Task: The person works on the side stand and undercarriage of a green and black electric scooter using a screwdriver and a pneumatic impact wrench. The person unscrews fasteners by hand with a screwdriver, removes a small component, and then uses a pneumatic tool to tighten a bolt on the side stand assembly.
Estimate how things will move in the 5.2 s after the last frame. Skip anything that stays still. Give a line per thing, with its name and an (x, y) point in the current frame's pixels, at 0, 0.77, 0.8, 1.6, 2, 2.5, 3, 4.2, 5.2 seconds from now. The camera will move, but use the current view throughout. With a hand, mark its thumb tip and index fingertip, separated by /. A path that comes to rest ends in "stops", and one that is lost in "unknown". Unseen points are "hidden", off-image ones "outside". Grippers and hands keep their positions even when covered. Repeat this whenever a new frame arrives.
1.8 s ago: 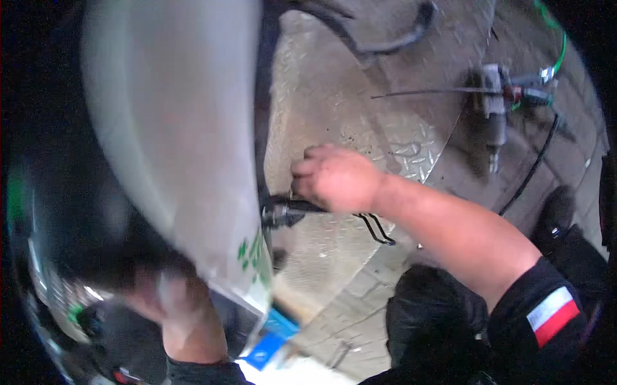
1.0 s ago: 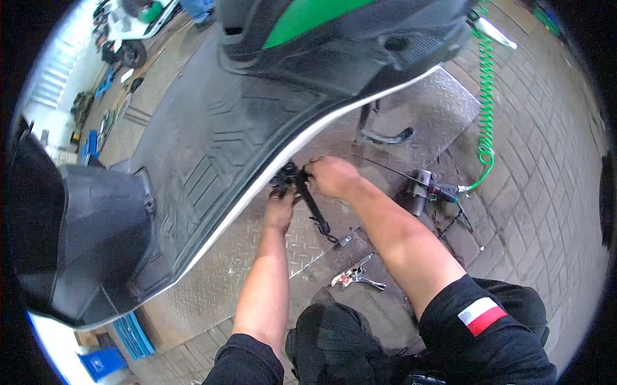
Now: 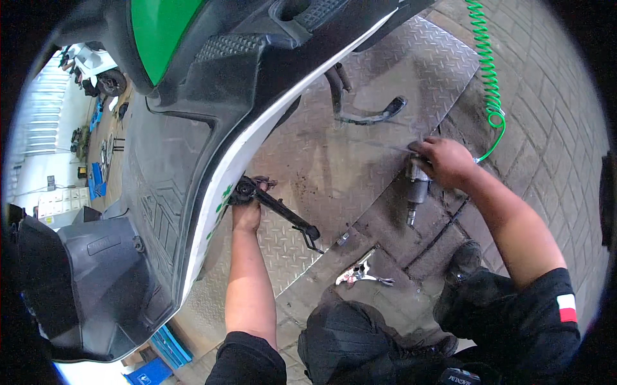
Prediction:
long screwdriver with green and red handle: (413, 151) (356, 176) (354, 176) (300, 162) (279, 177) (209, 152) (234, 148) (245, 196) (295, 192)
black scooter side stand: (281, 209) (286, 210) (286, 208) (288, 205) (284, 208) (307, 235) (308, 228) (292, 201) (293, 204)
left hand: (263, 184)/(262, 184) (268, 180)/(261, 167) (268, 179)/(262, 168) (278, 206)/(280, 193) (285, 209)/(281, 192) (272, 205)/(279, 192) (303, 202)/(293, 196) (309, 200)/(301, 205) (307, 200)/(297, 199)
right hand: (419, 164)/(416, 148) (384, 185)/(391, 175) (382, 184)/(388, 176) (324, 153)/(320, 137) (308, 165)/(290, 148) (234, 187)/(211, 166) (255, 182)/(214, 150) (279, 153)/(264, 137) (331, 170)/(338, 160)

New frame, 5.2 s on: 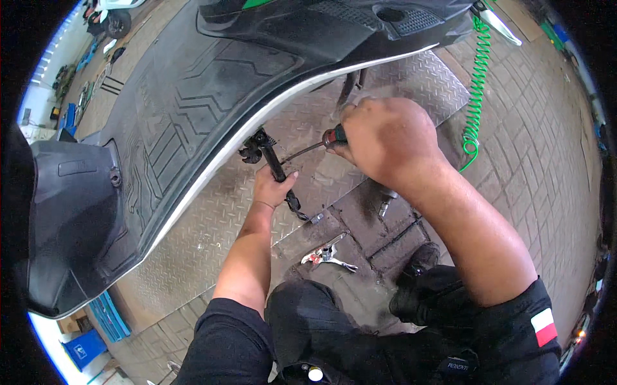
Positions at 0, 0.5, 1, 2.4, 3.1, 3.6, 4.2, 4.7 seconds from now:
long screwdriver with green and red handle: (321, 144) (329, 148) (318, 141) (333, 170) (326, 177) (327, 177) (327, 158) (327, 163)
black scooter side stand: (280, 174) (276, 176) (278, 174) (273, 178) (261, 178) (261, 179) (267, 176) (267, 177)
left hand: (295, 173)/(284, 171) (289, 175)/(275, 175) (293, 179)/(280, 175) (283, 185)/(266, 166) (245, 169)/(242, 158) (249, 164)/(245, 156) (251, 162)/(252, 165) (261, 163)/(259, 167)
right hand: (356, 135)/(359, 131) (348, 151)/(369, 140) (347, 132)/(352, 131) (363, 177)/(361, 172) (353, 185)/(353, 179) (355, 186)/(355, 181) (355, 161)/(355, 153) (357, 167)/(357, 163)

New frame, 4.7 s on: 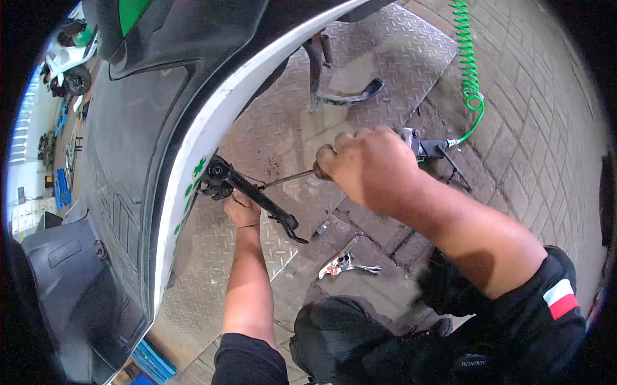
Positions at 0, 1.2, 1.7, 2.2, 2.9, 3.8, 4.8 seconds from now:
long screwdriver with green and red handle: (308, 173) (314, 182) (312, 169) (308, 161) (311, 195) (308, 145) (263, 165)
black scooter side stand: (257, 196) (253, 195) (253, 199) (252, 200) (256, 211) (261, 191) (256, 196)
left hand: (246, 185)/(246, 188) (223, 182)/(217, 171) (225, 193)/(221, 189) (221, 200)/(218, 199) (197, 186)/(210, 177) (240, 189)/(232, 177) (267, 192)/(258, 187)
right hand: (346, 169)/(346, 163) (340, 191)/(341, 176) (337, 173)/(338, 158) (331, 162)/(328, 147) (333, 206)/(340, 192) (334, 137)/(340, 125) (300, 144)/(307, 138)

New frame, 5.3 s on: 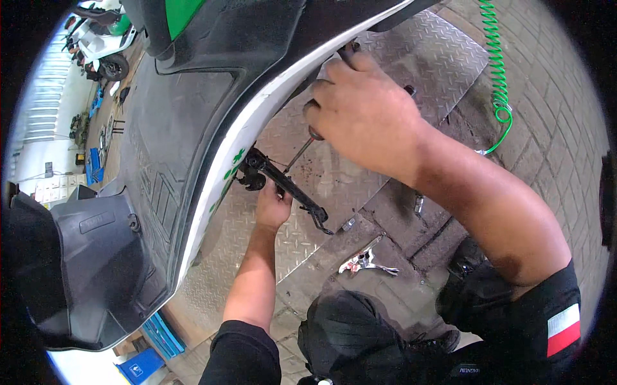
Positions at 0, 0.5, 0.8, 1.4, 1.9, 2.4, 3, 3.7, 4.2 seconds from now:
long screwdriver with green and red handle: (308, 143) (310, 138) (295, 148) hidden hidden hidden (301, 161) (321, 154) (330, 149)
black scooter side stand: (288, 186) (290, 184) (287, 186) (319, 219) (292, 218) (307, 213) (284, 189) (289, 191) (298, 186)
left hand: (290, 186)/(282, 180) (292, 188)/(280, 171) (298, 180)/(285, 164) (285, 179)/(288, 165) (273, 192)/(280, 183) (302, 192)/(292, 183) (301, 189)/(293, 185) (306, 191)/(292, 187) (313, 188)/(299, 184)
right hand: (335, 124)/(335, 117) (339, 123)/(336, 113) (326, 132)/(325, 121) (261, 188)/(259, 175) (263, 170)/(266, 160) (253, 164)/(259, 153) (305, 142)/(303, 132) (355, 142)/(363, 130) (363, 140)/(376, 125)

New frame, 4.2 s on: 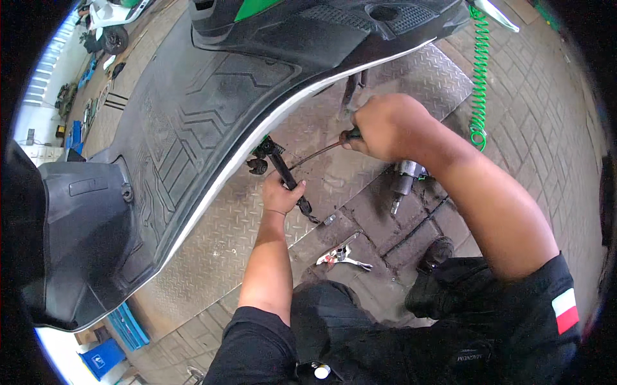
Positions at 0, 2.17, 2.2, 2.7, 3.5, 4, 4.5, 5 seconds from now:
long screwdriver with green and red handle: (334, 145) (333, 166) (333, 165) (331, 167) (335, 180) (342, 168) (351, 156) (335, 153)
black scooter side stand: (288, 179) (286, 179) (286, 178) (291, 174) (295, 173) (310, 164) stops
left hand: (303, 183)/(290, 178) (258, 178)/(254, 172) (257, 178)/(253, 171) (256, 176)/(250, 164) (250, 196)/(250, 177) (261, 181)/(257, 172) (269, 166)/(264, 166) (260, 176)/(256, 176)
right hand: (363, 142)/(374, 131) (356, 172)/(361, 159) (356, 172)/(360, 159) (352, 173)/(356, 160) (356, 192)/(360, 175) (370, 179)/(371, 163) (386, 162)/(380, 151) (374, 153)/(363, 141)

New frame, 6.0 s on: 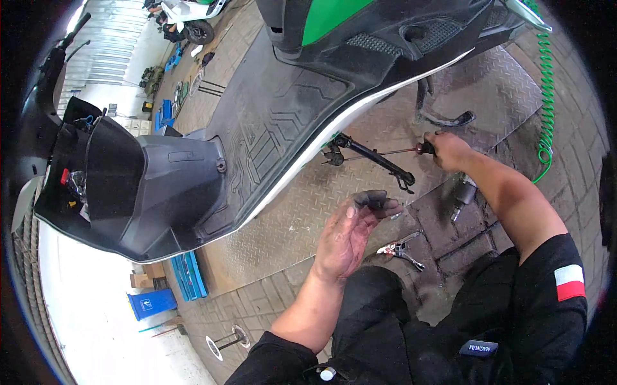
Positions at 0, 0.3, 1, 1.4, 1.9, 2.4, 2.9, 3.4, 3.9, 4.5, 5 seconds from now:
long screwdriver with green and red handle: (405, 150) (405, 151) (405, 151) (406, 151) (407, 151) (409, 151) (407, 150) (412, 144) (410, 148) (414, 148) (420, 153)
left hand: (346, 206)/(382, 193) (347, 210)/(385, 195) (354, 206)/(394, 194) (368, 209)/(393, 193) (359, 210)/(368, 189) (354, 208)/(373, 192) (378, 207)/(383, 200) (346, 179)/(332, 168) (357, 172)/(357, 169) (407, 199)/(408, 205) (351, 176)/(328, 159)
right hand: (441, 157)/(431, 143) (439, 155)/(430, 142) (441, 154)/(430, 145) (442, 153)/(431, 142) (444, 155)/(433, 143) (443, 155)/(434, 142) (444, 154)/(433, 143) (445, 149)/(435, 133) (444, 155)/(440, 142) (444, 156)/(444, 144) (447, 160)/(446, 150)

